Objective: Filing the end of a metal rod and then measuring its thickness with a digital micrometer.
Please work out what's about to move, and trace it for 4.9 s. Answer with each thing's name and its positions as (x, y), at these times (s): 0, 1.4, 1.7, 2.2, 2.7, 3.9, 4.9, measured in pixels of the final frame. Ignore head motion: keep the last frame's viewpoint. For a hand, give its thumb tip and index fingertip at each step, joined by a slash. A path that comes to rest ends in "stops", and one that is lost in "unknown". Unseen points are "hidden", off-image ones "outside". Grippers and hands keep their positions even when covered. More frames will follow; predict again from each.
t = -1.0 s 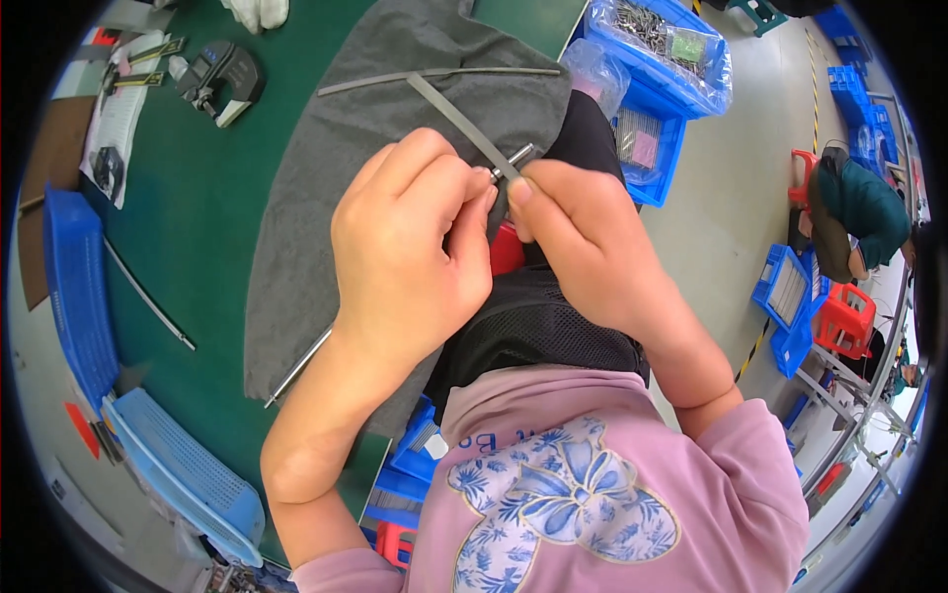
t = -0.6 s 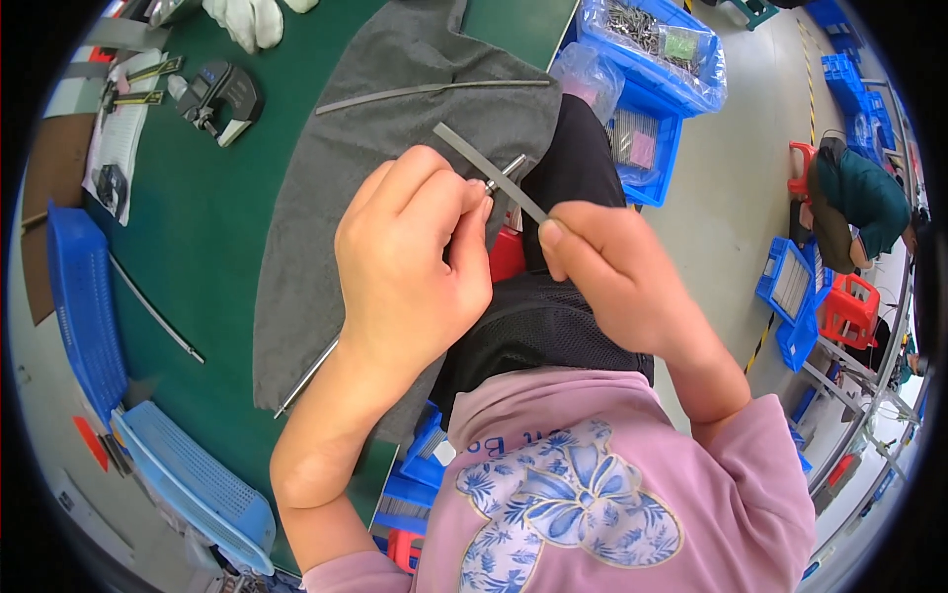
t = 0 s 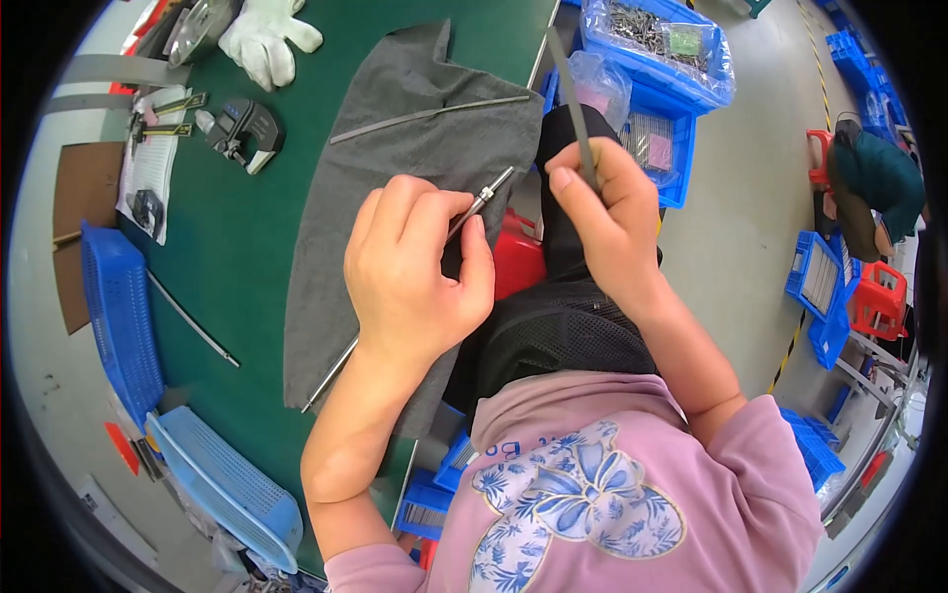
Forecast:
long shiny metal rod: (406, 280) (364, 217) (378, 212) (427, 95) (421, 91) (357, 284) (413, 326)
flat gray metal file: (573, 107) outside (386, 43) (378, 51) (380, 43) (398, 4) (398, 4)
digital micrometer: (241, 130) (241, 130) (241, 130) (241, 130) (241, 130) (254, 150) (628, 223)
left hand: (466, 222)/(465, 214) (412, 114)/(400, 116) (404, 110)/(395, 114) (406, 111)/(402, 117) (401, 116)/(401, 125) (406, 185)/(391, 181) (487, 315)/(487, 305)
right hand: (552, 174)/(556, 179) (439, 46)/(456, 43) (454, 71)/(440, 64) (448, 79)/(433, 65) (442, 68)/(434, 55) (225, 164)/(264, 143) (640, 108)/(571, 179)

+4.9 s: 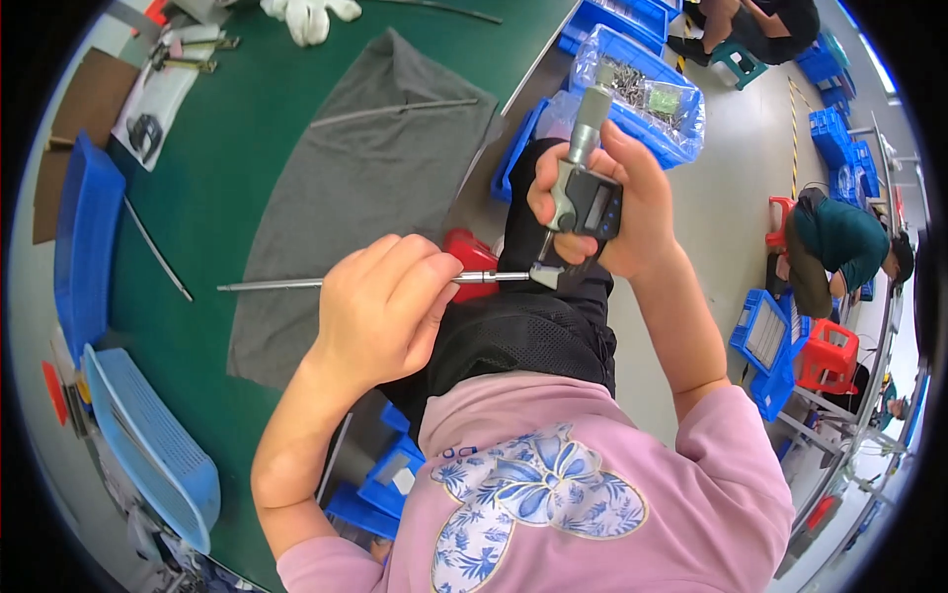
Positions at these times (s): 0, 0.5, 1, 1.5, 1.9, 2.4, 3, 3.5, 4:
long shiny metal rod: (373, 280) (375, 300) stops
digital micrometer: (582, 196) (536, 214) (518, 222) (519, 228) stops
left hand: (443, 285)/(446, 268) (450, 320)/(456, 295) (450, 320)/(458, 296) (448, 328)/(454, 303) (443, 327)/(452, 301) (438, 318)/(446, 298) (450, 320)/(447, 299) unknown
right hand: (605, 120)/(538, 171) (584, 106)/(502, 211) (548, 119)/(476, 218) (549, 115)/(472, 227) (547, 109)/(468, 230) (526, 122)/(455, 231) (516, 136)/(450, 235) (526, 137)/(457, 230) (521, 134)/(452, 236)

